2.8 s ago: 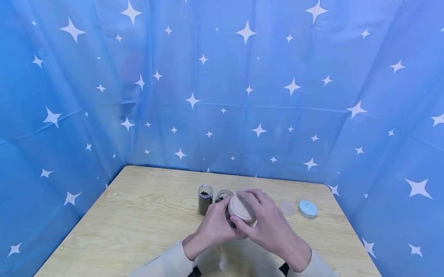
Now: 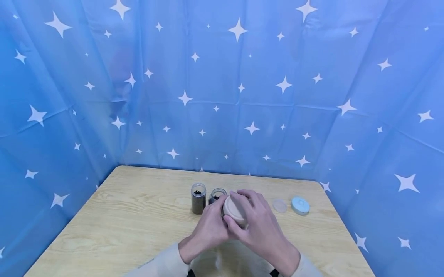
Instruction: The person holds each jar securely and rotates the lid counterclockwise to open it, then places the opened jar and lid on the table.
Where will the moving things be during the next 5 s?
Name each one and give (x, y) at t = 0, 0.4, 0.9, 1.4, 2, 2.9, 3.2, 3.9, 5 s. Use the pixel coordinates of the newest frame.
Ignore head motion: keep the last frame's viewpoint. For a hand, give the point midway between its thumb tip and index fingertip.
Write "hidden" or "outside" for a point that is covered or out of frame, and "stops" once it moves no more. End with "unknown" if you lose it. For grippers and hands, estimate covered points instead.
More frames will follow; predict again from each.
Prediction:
right hand: (233, 206) (233, 207) (235, 217) (237, 220) (231, 217) (233, 209) (234, 209) (237, 219) (234, 218)

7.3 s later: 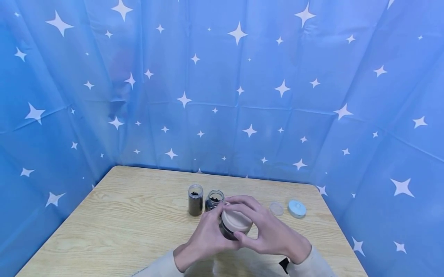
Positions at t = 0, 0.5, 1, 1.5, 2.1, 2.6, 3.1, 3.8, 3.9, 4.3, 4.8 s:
round beige lid: (237, 219) (237, 218) (235, 215) (235, 215) (235, 216) (236, 220) (236, 221) (241, 213) (243, 210) (249, 202) (258, 198)
right hand: (234, 220) (235, 221) (231, 214) (230, 214) (231, 215) (234, 226) (235, 226) (240, 214) (242, 211) (248, 202) (257, 195)

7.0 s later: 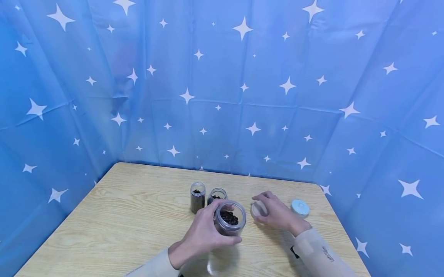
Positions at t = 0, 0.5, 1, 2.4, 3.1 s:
wide glass jar of dark beans: (230, 219) (216, 208) (197, 200) (168, 197) (171, 197)
left hand: (243, 221) (229, 209) (210, 200) (177, 195) (181, 196)
right hand: (259, 209) (264, 204) (276, 205) (287, 209) (286, 212)

